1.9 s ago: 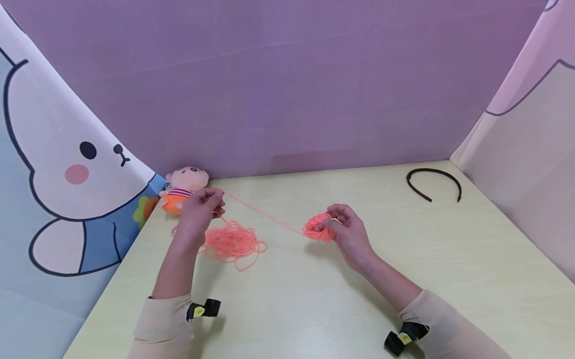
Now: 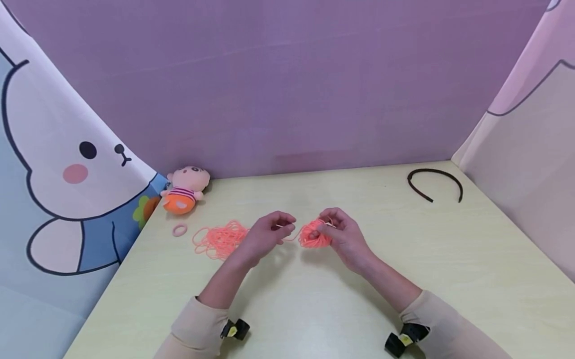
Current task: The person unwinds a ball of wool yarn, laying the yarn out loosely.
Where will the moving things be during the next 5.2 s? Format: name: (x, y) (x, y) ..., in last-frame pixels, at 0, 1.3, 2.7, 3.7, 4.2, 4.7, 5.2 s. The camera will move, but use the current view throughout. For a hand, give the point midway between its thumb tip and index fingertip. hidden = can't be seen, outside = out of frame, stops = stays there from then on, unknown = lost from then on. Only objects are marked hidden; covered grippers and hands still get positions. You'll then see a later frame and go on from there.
left hand: (293, 225) (290, 225) (248, 208) (199, 191) (207, 194) (258, 211) (293, 234)

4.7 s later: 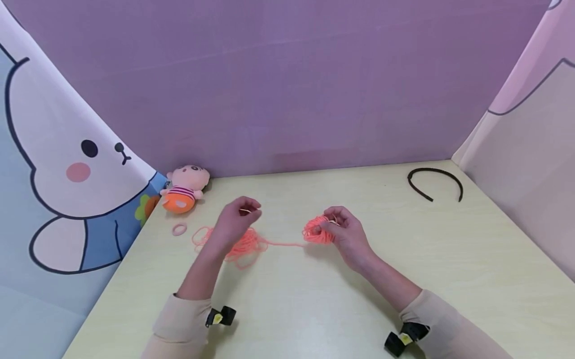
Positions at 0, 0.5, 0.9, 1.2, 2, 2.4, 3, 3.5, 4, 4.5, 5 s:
left hand: (258, 210) (293, 233) (305, 241) (306, 244) (274, 221) (264, 210) (249, 204) (232, 200) (213, 194) (226, 201) (275, 222)

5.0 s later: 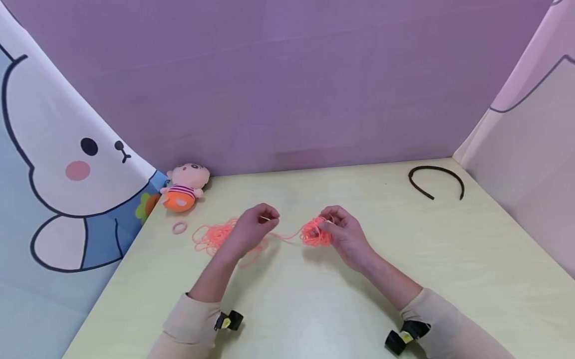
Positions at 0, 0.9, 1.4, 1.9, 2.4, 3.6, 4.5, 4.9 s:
left hand: (276, 220) (293, 232) (272, 218) (249, 205) (227, 198) (241, 203) (305, 234) (310, 242)

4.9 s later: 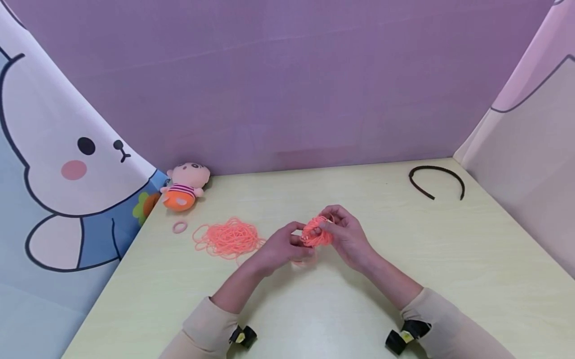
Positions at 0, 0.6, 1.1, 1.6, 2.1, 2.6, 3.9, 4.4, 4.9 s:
coral pink ball of yarn: (316, 232) (315, 233) (315, 231) (318, 231) (317, 230) (324, 220) (331, 217) (329, 220) (327, 223)
left hand: (312, 242) (311, 246) (291, 231) (270, 216) (246, 205) (229, 200) (275, 205) (321, 214) (319, 220)
right hand: (318, 219) (319, 219) (319, 219) (320, 220) (320, 218) (330, 210) (335, 205) (331, 208) (328, 211)

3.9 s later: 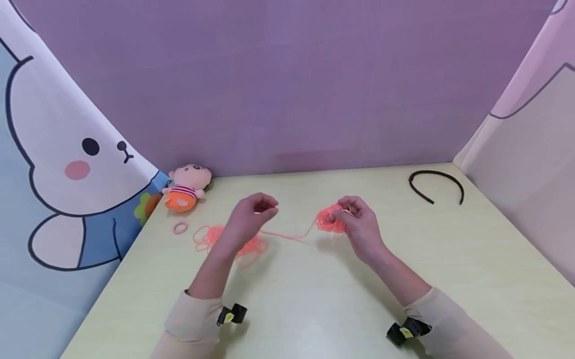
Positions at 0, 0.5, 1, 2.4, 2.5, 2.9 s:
left hand: (275, 207) (321, 216) (318, 222) (255, 194) (248, 192) (229, 189)

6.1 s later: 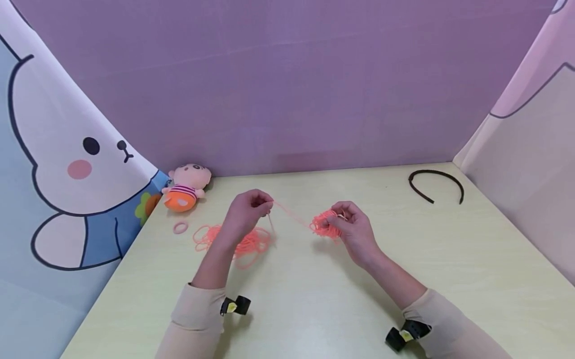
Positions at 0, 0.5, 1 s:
left hand: (269, 203) (245, 195) (218, 187)

